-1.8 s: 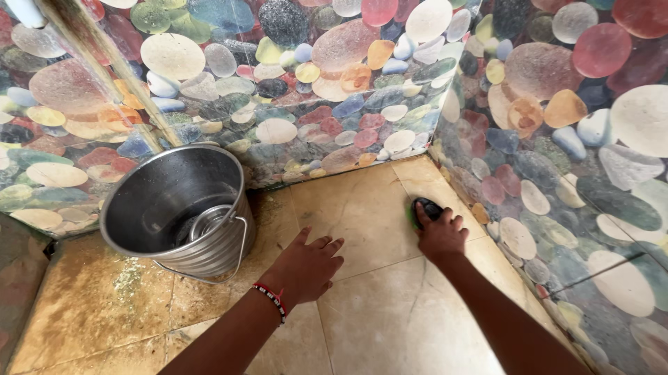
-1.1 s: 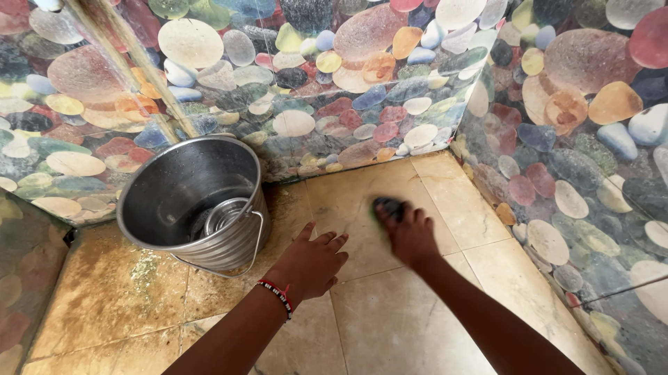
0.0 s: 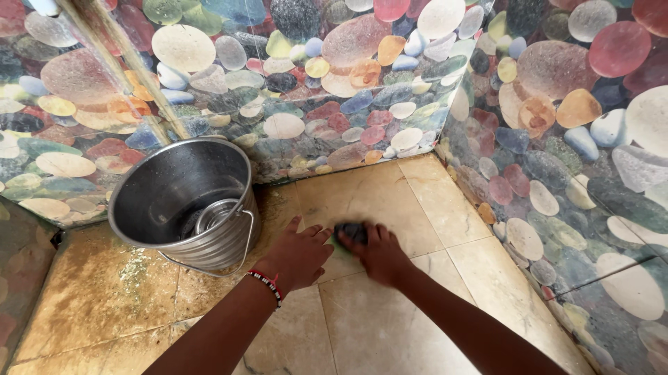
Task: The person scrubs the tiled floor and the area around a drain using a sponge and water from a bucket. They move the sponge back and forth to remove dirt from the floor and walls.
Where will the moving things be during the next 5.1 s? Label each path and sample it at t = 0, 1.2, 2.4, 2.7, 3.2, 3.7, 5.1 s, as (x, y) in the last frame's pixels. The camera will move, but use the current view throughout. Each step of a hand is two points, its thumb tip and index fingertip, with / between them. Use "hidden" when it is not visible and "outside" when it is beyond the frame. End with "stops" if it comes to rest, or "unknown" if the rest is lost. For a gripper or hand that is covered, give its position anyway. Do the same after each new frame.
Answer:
black scrub brush with green bristles: (350, 234) (444, 257) (473, 268) (452, 260) (445, 259) (434, 255) (412, 253)
left hand: (319, 273)/(325, 250) (288, 276)/(296, 251) (331, 273)/(338, 252) (334, 274)/(340, 254) (336, 271)/(342, 249) (340, 272)/(354, 241) (334, 269)/(350, 239)
right hand: (360, 259)/(340, 234) (444, 281)/(443, 249) (466, 289)/(471, 257) (453, 285)/(455, 252) (446, 283)/(442, 252) (439, 282)/(429, 250) (420, 277)/(407, 251)

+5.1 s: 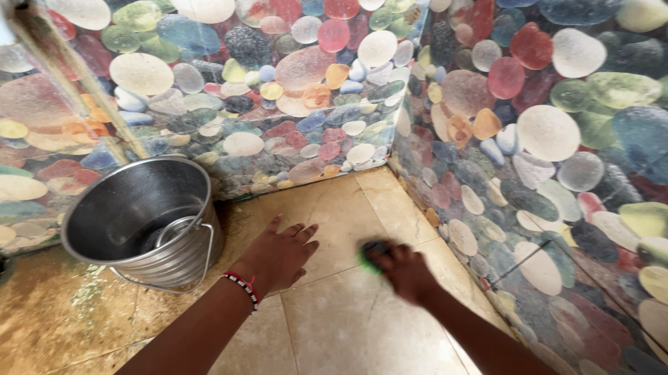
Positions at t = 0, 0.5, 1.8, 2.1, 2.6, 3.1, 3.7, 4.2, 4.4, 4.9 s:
black scrub brush with green bristles: (376, 254) (338, 249) (320, 210) (331, 199) (285, 213) (361, 224) (375, 246) (393, 238) (424, 223) (403, 203)
left hand: (300, 272)/(314, 243) (273, 283)/(286, 252) (275, 277)/(287, 251) (276, 277)/(288, 251) (267, 280)/(280, 251) (263, 279)/(275, 251) (280, 272)/(288, 250) (282, 276)/(288, 254) (284, 278)/(291, 255) (284, 283)/(288, 263)
right hand: (384, 276)/(371, 253) (342, 272)/(331, 245) (322, 229)/(313, 205) (334, 210)/(328, 194) (292, 232)/(281, 213) (369, 245)/(358, 222) (382, 268)/(367, 242) (397, 260)/(388, 232) (415, 240)/(417, 217) (402, 226)/(398, 201)

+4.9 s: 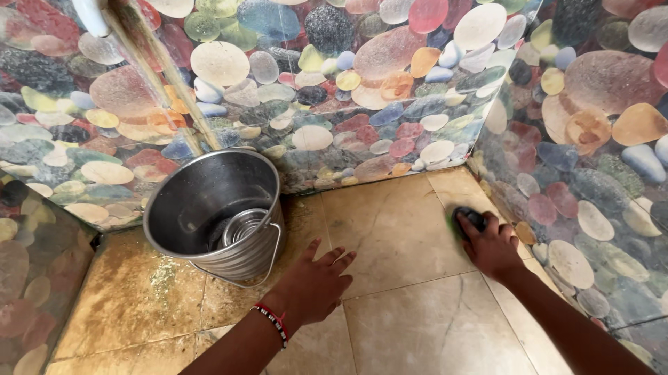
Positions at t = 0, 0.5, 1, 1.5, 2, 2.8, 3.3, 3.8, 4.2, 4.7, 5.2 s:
black scrub brush with green bristles: (468, 221) (430, 252) (442, 276) (423, 258) (427, 251) (484, 257) (503, 265) (447, 258) (450, 261) (441, 266) (463, 258)
left hand: (335, 304)/(340, 283) (350, 304)/(355, 283) (357, 299)/(363, 276) (365, 299)/(372, 275) (348, 296)/(354, 275) (359, 299)/(363, 279) (360, 297)/(365, 276) (365, 302)/(369, 280) stops
right hand: (464, 246)/(461, 218) (438, 279)/(423, 249) (454, 306)/(435, 277) (424, 283)/(417, 254) (431, 277)/(418, 248) (478, 280)/(472, 249) (493, 286)/(490, 257) (446, 287)/(434, 256) (452, 289)/(438, 257) (448, 296)/(431, 263) (461, 286)/(451, 252)

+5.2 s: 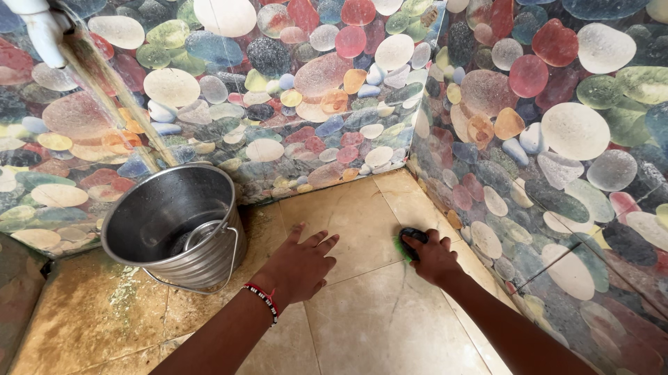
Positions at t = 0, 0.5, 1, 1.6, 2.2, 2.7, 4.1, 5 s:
black scrub brush with green bristles: (411, 243) (400, 250) (413, 247) (394, 255) (410, 242) (400, 255) (381, 270) (422, 248)
left hand: (319, 284)/(323, 266) (319, 283)/(324, 265) (318, 284)/(324, 266) (319, 286)/(324, 268) (315, 286)/(319, 268) (317, 287)/(321, 270) (313, 288)/(318, 269) (289, 291)/(292, 271)
right hand: (411, 267)/(401, 239) (402, 275)/(393, 247) (410, 272)/(406, 240) (396, 282)/(386, 251) (408, 268)/(403, 237) (403, 282)/(392, 249) (391, 296)/(373, 265) (411, 269)/(419, 242)

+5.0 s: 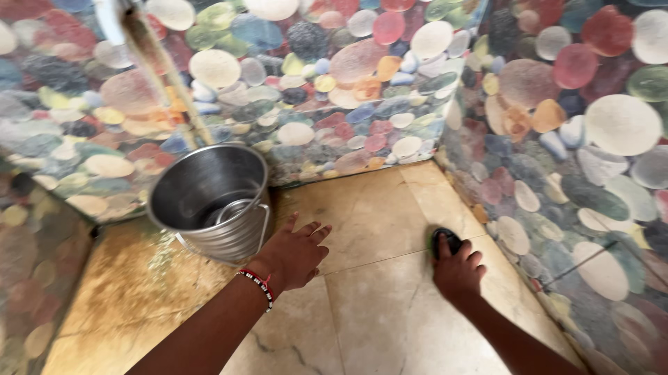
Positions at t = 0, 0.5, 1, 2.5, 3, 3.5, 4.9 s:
black scrub brush with green bristles: (445, 243) (323, 263) (366, 240) outside outside outside outside
left hand: (314, 273)/(317, 255) (224, 311)/(234, 280) (126, 360)/(138, 311) outside outside outside outside
right hand: (432, 263)/(442, 236) (332, 283)/(322, 259) (368, 261)/(366, 231) outside outside outside outside

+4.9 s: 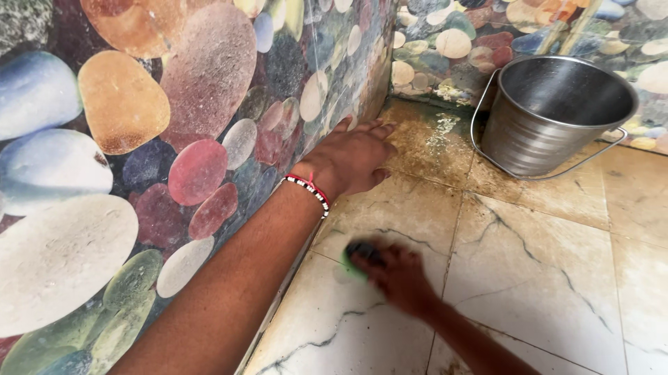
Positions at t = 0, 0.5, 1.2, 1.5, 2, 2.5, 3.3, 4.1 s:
black scrub brush with green bristles: (361, 255) (353, 261) (362, 248) (342, 281) (344, 259) (338, 243) (336, 251) (356, 254)
left hand: (382, 176)/(391, 155) (381, 182)/(388, 161) (380, 188)/(386, 167) (380, 189)/(386, 169) (379, 191)/(388, 170) (367, 191)/(373, 171) (366, 197)/(373, 177) (362, 234)/(364, 222)
right hand: (372, 282)/(354, 259) (360, 289)/(342, 260) (366, 275)/(353, 245) (353, 307)/(334, 278) (352, 285)/(337, 256) (341, 271)/(326, 243) (346, 275)/(327, 251) (359, 279)/(361, 241)

